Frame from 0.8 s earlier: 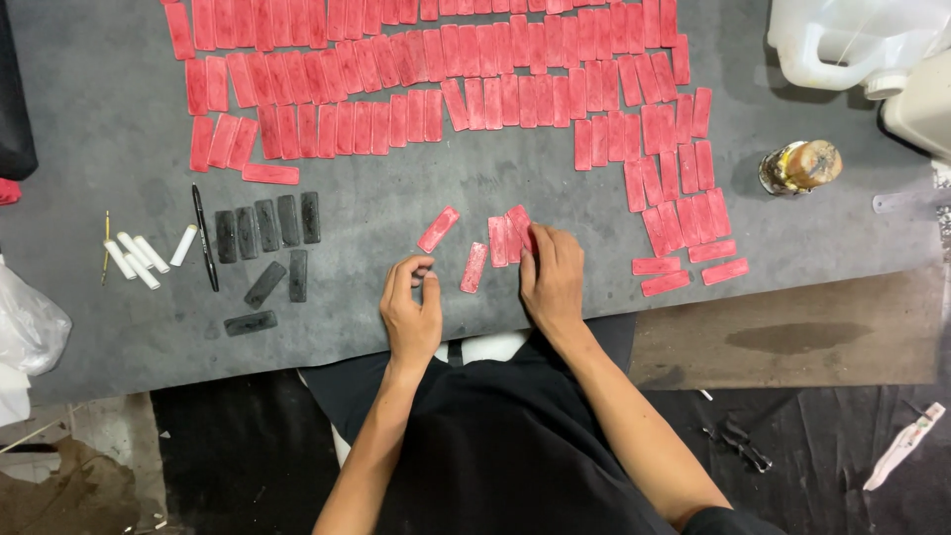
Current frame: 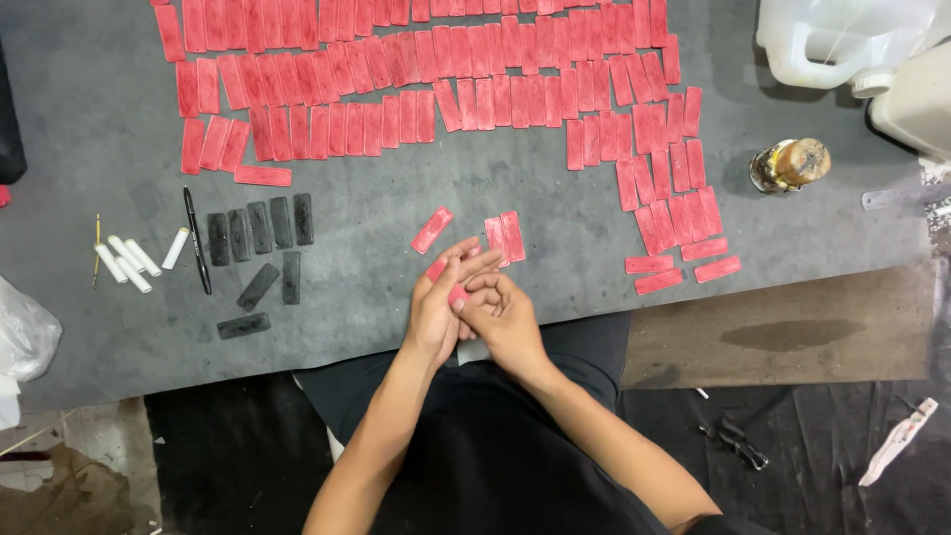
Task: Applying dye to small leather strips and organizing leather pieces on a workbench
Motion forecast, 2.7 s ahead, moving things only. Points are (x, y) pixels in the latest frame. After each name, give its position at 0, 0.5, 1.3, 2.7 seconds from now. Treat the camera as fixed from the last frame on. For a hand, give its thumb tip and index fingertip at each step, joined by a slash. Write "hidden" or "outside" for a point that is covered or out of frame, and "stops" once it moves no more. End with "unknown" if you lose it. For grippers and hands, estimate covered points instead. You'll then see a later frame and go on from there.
red leather strip: (446, 282) (366, 296) hidden hidden
red leather strip: (464, 269) (462, 270) (396, 312) hidden
red leather strip: (431, 230) (431, 230) (431, 230) (397, 306)
left hand: (456, 261)/(475, 241) (332, 262)/(361, 242) (373, 284)/(417, 304) (357, 266)/(401, 276)
right hand: (457, 302)/(466, 285) (458, 284)/(465, 241) (403, 340)/(383, 267) (487, 274)/(488, 218)

